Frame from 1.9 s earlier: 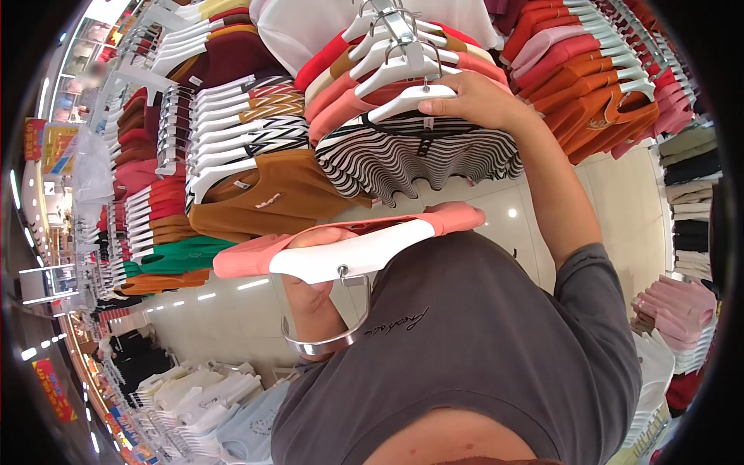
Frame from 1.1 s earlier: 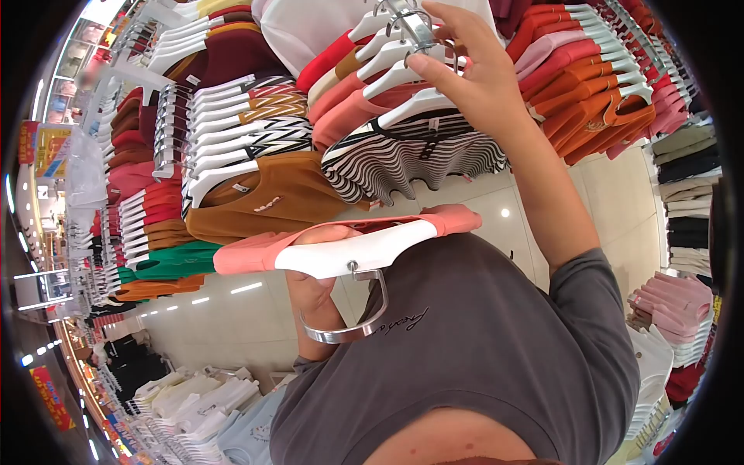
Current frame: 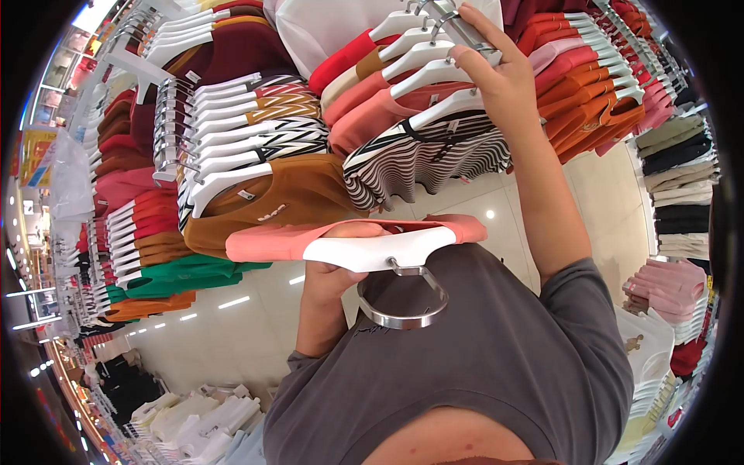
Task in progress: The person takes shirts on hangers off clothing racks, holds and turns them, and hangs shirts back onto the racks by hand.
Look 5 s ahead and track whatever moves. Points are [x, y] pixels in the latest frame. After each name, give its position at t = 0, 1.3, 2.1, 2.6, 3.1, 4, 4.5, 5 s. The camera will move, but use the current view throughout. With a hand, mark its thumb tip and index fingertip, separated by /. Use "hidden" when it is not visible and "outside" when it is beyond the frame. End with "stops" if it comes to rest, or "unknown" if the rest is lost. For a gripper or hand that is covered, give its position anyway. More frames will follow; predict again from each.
salmon T-shirt on hanger: [358, 237] [317, 238] [370, 242] [463, 250] [576, 267] [609, 258] [644, 204] [655, 185]
left hand: [366, 274]/[376, 229] [341, 273]/[352, 237] [403, 280]/[418, 245] [487, 281]/[501, 252] [572, 274]/[582, 257] [609, 278]/[615, 266] [652, 199]/[653, 203] [633, 101]/[634, 102]
right hand: [461, 51]/[466, 14] [466, 51]/[471, 14] [482, 61]/[509, 17] [568, 251]/[555, 217] [599, 300]/[595, 279] [612, 291]/[615, 282] [660, 233]/[658, 228] [671, 210]/[669, 211]

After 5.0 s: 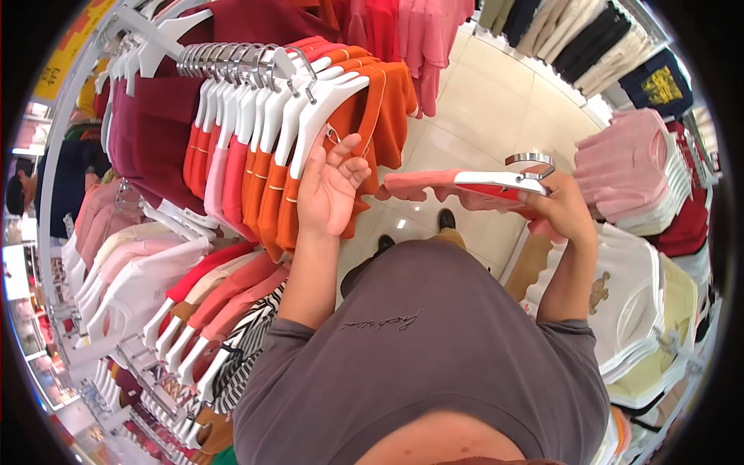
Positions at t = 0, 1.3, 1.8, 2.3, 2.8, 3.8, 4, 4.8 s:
salmon T-shirt on hanger: [471, 189] [495, 117] [415, 126] [349, 150] [346, 164] stops
orange T-shirt on hanger: [366, 128] [415, 178] [390, 253] [367, 280] [349, 293] [345, 295] [343, 293] [344, 288]
left hand: [315, 151]/[333, 125] [400, 220]/[381, 182] [400, 288]/[375, 239] [381, 306]/[359, 261] [360, 316]/[341, 274] [353, 323]/[339, 276] [357, 316]/[341, 274] [357, 310]/[339, 269]
right hand: [526, 199]/[527, 194] [535, 79]/[529, 77] [455, 70]/[444, 65] [345, 89]/[341, 87] [336, 89]/[325, 80] [552, 292]/[332, 196] [641, 385]/[552, 433] [623, 355]/[589, 400]

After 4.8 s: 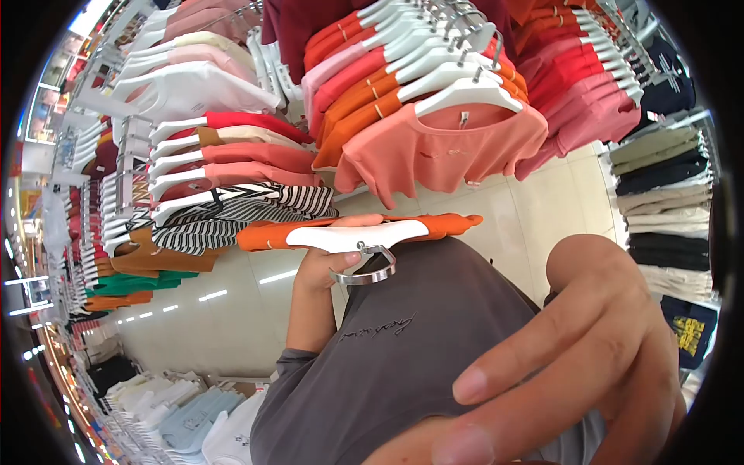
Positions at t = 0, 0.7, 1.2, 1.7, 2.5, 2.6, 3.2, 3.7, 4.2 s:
orange T-shirt on hanger: [360, 232] [361, 232] [365, 232] [373, 235] [391, 230] [399, 229] [519, 221] [600, 249] [616, 258]
left hand: [359, 258]/[373, 215] [362, 258]/[378, 215] [358, 257]/[374, 215] [361, 258]/[376, 216] [382, 253]/[397, 213] [387, 251]/[406, 225] [531, 238]/[536, 213] [606, 260]/[604, 249] [617, 280]/[613, 268]
right hand: [569, 448]/[546, 457] [632, 172]/[621, 101] [472, 80]/[483, 34] [469, 72]/[483, 18] [483, 90]/[479, 49] [491, 100]/[487, 60] [564, 241]/[552, 220] [603, 274]/[601, 262] [614, 287]/[610, 284]

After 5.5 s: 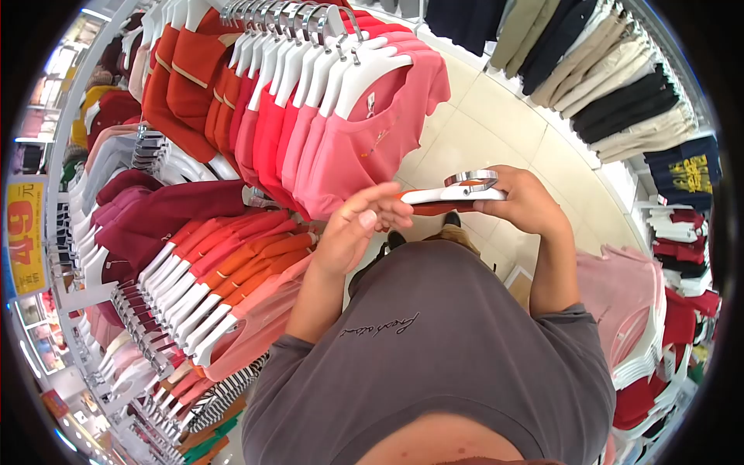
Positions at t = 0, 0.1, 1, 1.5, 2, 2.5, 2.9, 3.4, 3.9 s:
orange T-shirt on hanger: [448, 203] [454, 194] [470, 127] [493, 102] [453, 113] [391, 128] [381, 138] stops
pink T-shirt on hanger: [374, 130] [374, 130] [385, 115] [390, 151] [365, 270] [358, 308] [357, 293] [361, 283] [383, 240]
left hand: [370, 215]/[398, 187] [367, 192]/[387, 160] [353, 93]/[373, 75] [377, 162]/[382, 131] [359, 356]/[335, 283] [367, 376]/[343, 313] [368, 363]/[348, 301] [377, 329]/[354, 269] [431, 227]/[400, 189]
right hand: [482, 209]/[480, 199] [486, 192]/[484, 183] [535, 77]/[532, 78] [542, 63]/[538, 63] [492, 52]/[490, 54] [416, 50]/[414, 46] [393, 67]/[397, 60] [393, 35]/[372, 27] [315, 35]/[288, 14]

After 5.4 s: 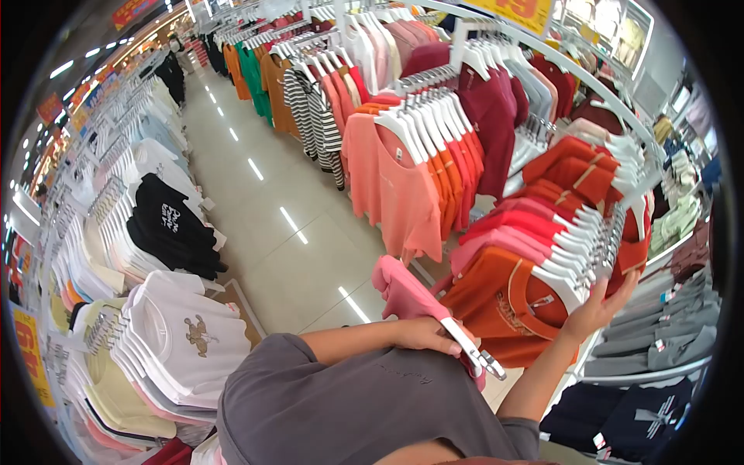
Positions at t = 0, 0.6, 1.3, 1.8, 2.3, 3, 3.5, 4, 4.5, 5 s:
pink T-shirt on hanger: [424, 308] [314, 268] [238, 261] [218, 199] [215, 164] [199, 140] [191, 119] [200, 102] [196, 98] [186, 93]
left hand: [461, 353]/[478, 342] [330, 306]/[357, 297] [244, 255]/[262, 249] [227, 180]/[238, 176] [219, 151]/[230, 146] [198, 129]/[206, 127] [194, 104]/[200, 103] [202, 92]/[208, 91] [194, 89]/[200, 88] [187, 84]/[192, 84]
right hand: [609, 278]/[634, 269] [341, 283]/[339, 296] [255, 251]/[266, 264] [241, 203]/[239, 213] [233, 172]/[232, 181] [211, 143]/[214, 146] [203, 121]/[205, 125] [212, 106]/[213, 109] [206, 100]/[207, 104] [194, 96]/[194, 100]

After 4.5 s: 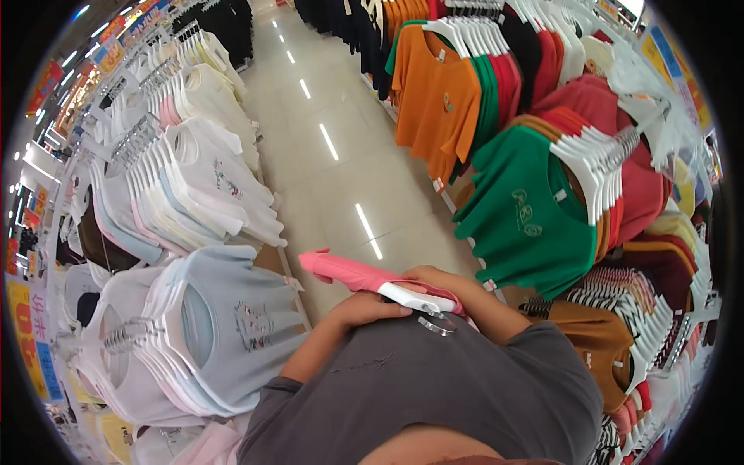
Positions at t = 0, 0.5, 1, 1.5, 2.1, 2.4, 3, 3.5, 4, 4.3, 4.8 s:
pink T-shirt on hanger: [378, 282] [320, 215] [312, 140] [328, 95] [303, 59] [298, 57] [316, 27] [353, 24] [356, 16] [354, 11] outside
navy polo with cream collar on hanger: [374, 46] [374, 46] [374, 46] [374, 46] [374, 46] [374, 46] [374, 46] [374, 46] [381, 42] [368, 39] [315, 31]
left hand: [407, 314]/[419, 292] [342, 220]/[355, 207] [331, 116]/[341, 116] [339, 83]/[350, 87] [298, 48]/[312, 51] [295, 44]/[309, 50] [322, 22]/[330, 28] outside outside outside outside
right hand: [406, 283]/[403, 289] [351, 236]/[350, 244] [339, 151]/[342, 156] [345, 116]/[350, 122] [318, 74]/[320, 80] [315, 67]/[316, 73] [332, 36]/[337, 38] [364, 32]/[368, 34] [372, 23]/[376, 23] [374, 15]/[378, 13] outside

